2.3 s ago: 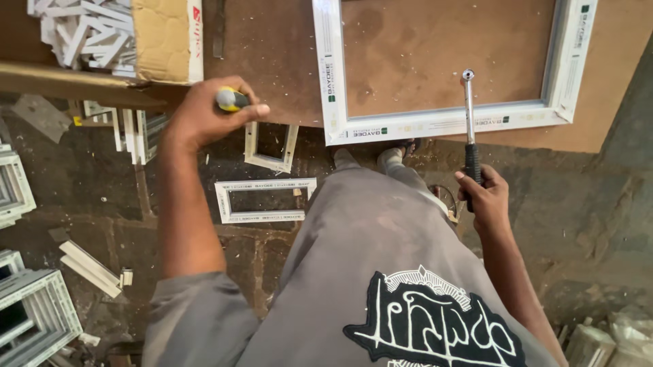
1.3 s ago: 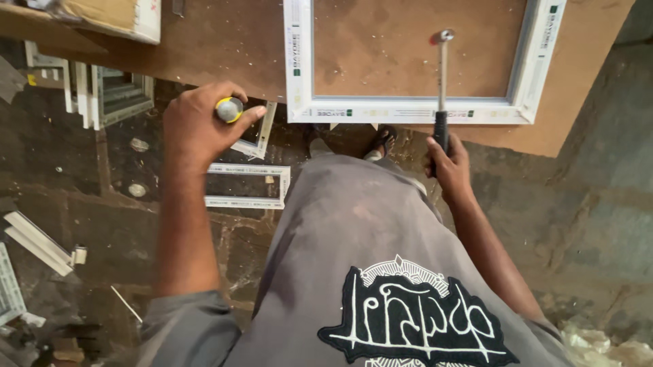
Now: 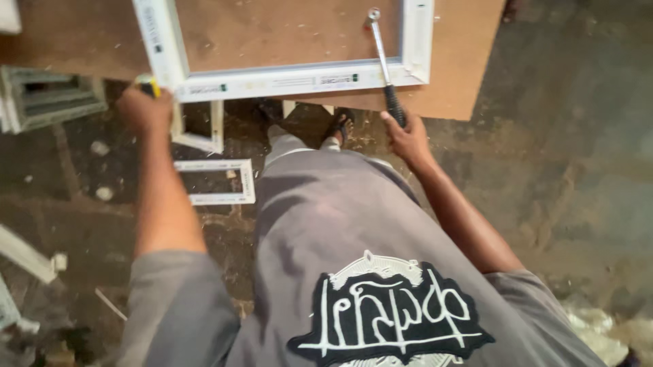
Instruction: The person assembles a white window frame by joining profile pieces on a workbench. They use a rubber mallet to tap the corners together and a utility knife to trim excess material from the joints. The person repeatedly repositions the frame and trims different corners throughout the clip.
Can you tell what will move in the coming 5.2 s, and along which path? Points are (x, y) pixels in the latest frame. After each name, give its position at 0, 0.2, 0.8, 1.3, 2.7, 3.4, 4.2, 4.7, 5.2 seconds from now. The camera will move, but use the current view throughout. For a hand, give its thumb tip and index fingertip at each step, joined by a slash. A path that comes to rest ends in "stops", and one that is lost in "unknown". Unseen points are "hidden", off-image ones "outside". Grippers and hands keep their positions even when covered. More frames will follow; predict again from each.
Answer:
yellow and grey handled chisel: (149, 90) (147, 96) (193, 117) (239, 112) hidden (222, 239) (251, 99) (278, 58) (203, 10)
small mallet with black grip: (387, 73) (383, 78) (372, 67) (404, 73) (359, 66) outside (391, 54) (392, 65) (412, 60)
narrow white window frame: (291, 39) (291, 39) (291, 39) (272, 29) outside outside (367, 18) (367, 12) (358, 10)
left hand: (168, 87)/(147, 84) (168, 96)/(153, 87) (210, 126)/(193, 115) (259, 108)/(263, 82) outside (235, 235)/(216, 224) (291, 93)/(301, 63) (295, 41)/(296, 31) (233, 14)/(218, 15)
right hand: (382, 112)/(387, 120) (377, 115)/(381, 125) (364, 107)/(370, 105) (383, 120)/(389, 125) (379, 105)/(389, 96) (357, 8)/outside (395, 91)/(409, 90) (393, 100)/(405, 89) (372, 83)/(379, 92)

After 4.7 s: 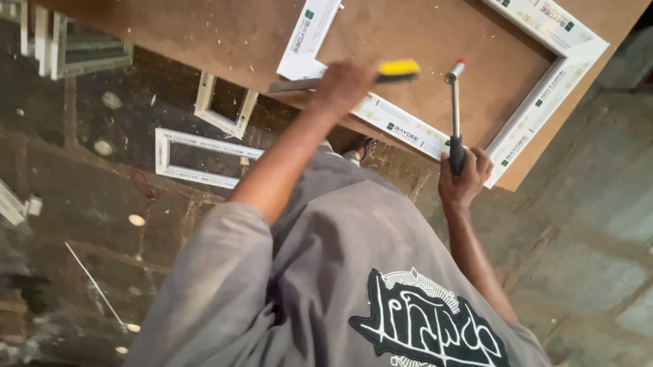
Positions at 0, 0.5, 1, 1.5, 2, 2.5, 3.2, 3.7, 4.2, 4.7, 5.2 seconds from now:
yellow and grey handled chisel: (347, 79) (292, 15) (341, 124) (339, 99) (277, 33) (281, 40) (392, 140) (335, 180) (153, 248) (26, 268) outside
small mallet with black grip: (455, 120) (476, 124) (538, 59) (456, 133) (404, 149) (411, 147) (413, 89) (332, 111) (239, 160) (93, 194) outside
narrow white window frame: (444, 63) (439, 62) (411, 50) (405, 57) (397, 52) (409, 47) (416, 29) (416, 29) (416, 29) (416, 29) hidden
left hand: (368, 69)/(372, 60) (321, 29)/(303, 22) (359, 133)/(342, 121) (356, 101)/(365, 95) (302, 58)/(278, 34) (295, 62)/(286, 55) (376, 149)/(390, 143) (341, 192)/(344, 185) (163, 240)/(144, 248) (40, 261)/(22, 274) outside
right hand: (444, 151)/(460, 146) (432, 132)/(435, 141) (512, 48)/(527, 40) (422, 166)/(427, 169) (375, 177)/(380, 187) (381, 172)/(387, 177) (403, 137)/(390, 139) (359, 148)/(355, 153) (273, 179)/(279, 161) (133, 206)/(133, 190) outside

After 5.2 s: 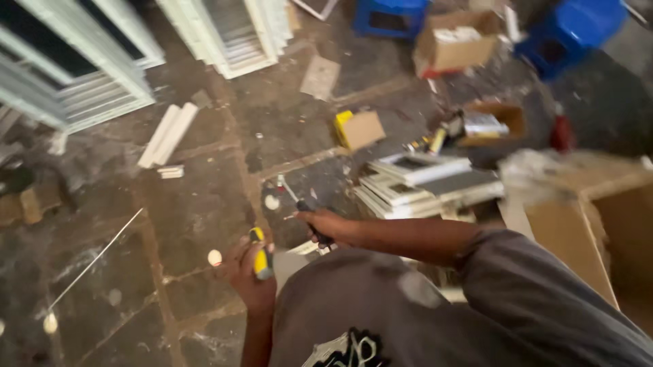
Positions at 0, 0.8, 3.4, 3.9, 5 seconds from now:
yellow and grey handled chisel: (259, 248) (256, 31) (432, 34) (399, 42) (220, 84)
small mallet with black grip: (303, 209) (269, 28) (448, 39) (414, 48) (218, 105)
wide white window frame with green lettering: hidden hidden outside outside (410, 85)
left hand: (271, 250)/(256, 245) (249, 49)/(259, 27) outside outside (421, 17)/(446, 37)
right hand: (296, 216)/(303, 229) (276, 35)/(272, 49) (422, 24)/(423, 38) (391, 33)/(394, 45) (232, 90)/(228, 96)

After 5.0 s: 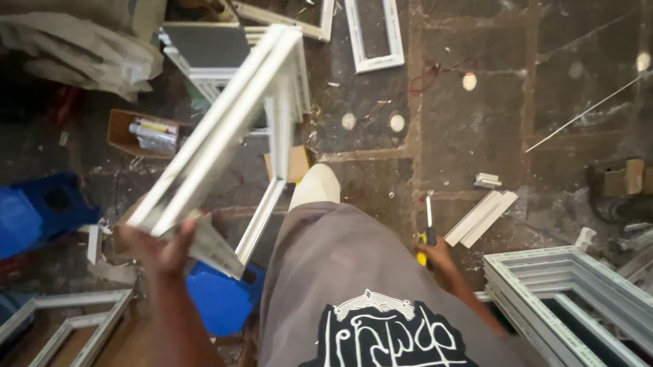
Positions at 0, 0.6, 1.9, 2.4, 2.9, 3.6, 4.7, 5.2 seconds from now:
yellow and grey handled chisel: (421, 248) hidden outside outside outside outside outside outside
small mallet with black grip: (430, 226) (469, 149) outside outside outside outside outside outside
wide white window frame with green lettering: (225, 153) outside outside outside outside outside outside outside
left hand: (191, 222)/(165, 194) outside outside outside outside outside outside outside
right hand: (410, 239)/(415, 235) (453, 166)/(462, 165) outside outside outside outside outside outside

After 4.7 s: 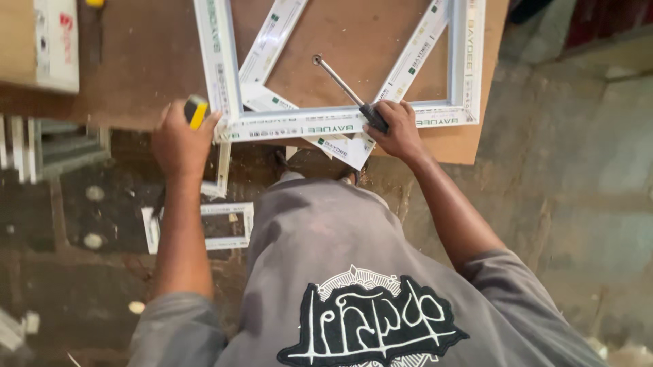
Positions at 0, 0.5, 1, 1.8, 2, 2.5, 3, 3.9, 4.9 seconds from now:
yellow and grey handled chisel: (187, 133) (214, 108) (313, 120) (222, 240) (227, 232) (230, 231) (262, 202) (338, 130) (274, 135)
small mallet with black grip: (351, 94) (375, 83) (352, 82) (233, 218) (239, 211) (241, 211) (275, 179) (405, 95) (426, 55)
wide white window frame with green lettering: (342, 53) (348, 52) (367, 45) (351, 42) (351, 42) (350, 41) (371, 32) (388, 52) (408, 45)
left hand: (220, 113)/(190, 109) (240, 116)/(223, 112) (340, 132)/(330, 110) (235, 210)/(218, 210) (241, 205)/(225, 204) (243, 204)/(229, 202) (275, 174)/(262, 169) (385, 132)/(398, 100) (309, 113)/(312, 94)
right hand: (367, 127)/(374, 110) (377, 122)/(395, 120) (359, 134)/(368, 120) outside outside outside outside (390, 144)/(385, 136) (417, 93)/(409, 101)

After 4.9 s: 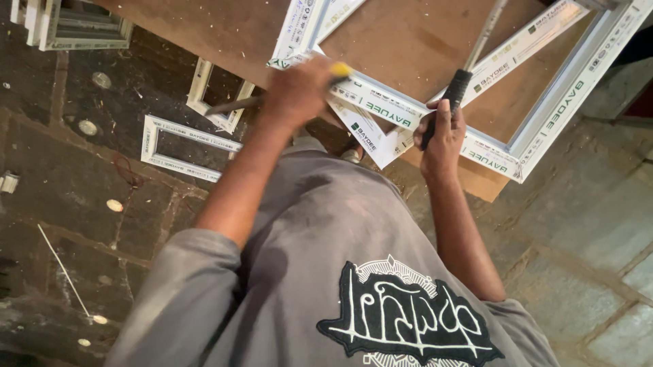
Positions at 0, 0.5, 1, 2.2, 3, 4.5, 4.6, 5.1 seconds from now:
yellow and grey handled chisel: (286, 92) (250, 52) (226, 56) (353, 140) (329, 132) (368, 96) (374, 81) (359, 35)
small mallet with black grip: (464, 71) (427, 66) (420, 60) (416, 103) (416, 103) (416, 103) (416, 103) (399, 69)
wide white window frame with green lettering: (454, 51) (448, 47) (444, 43) (424, 101) (409, 111) (417, 48) stops
left hand: (329, 83)/(338, 65) (274, 48)/(260, 44) (254, 43)/(229, 35) (300, 79)/(292, 66) (306, 75)/(301, 70) (363, 102)/(375, 80) (378, 93)/(386, 67) (368, 42)/(359, 20)
right hand: (442, 104)/(431, 109) (419, 96)/(417, 107) (408, 87)/(409, 96) (333, 115)/(339, 112) (317, 104)/(322, 100) (404, 125)/(419, 111) (427, 112)/(447, 99) (411, 92)/(418, 82)

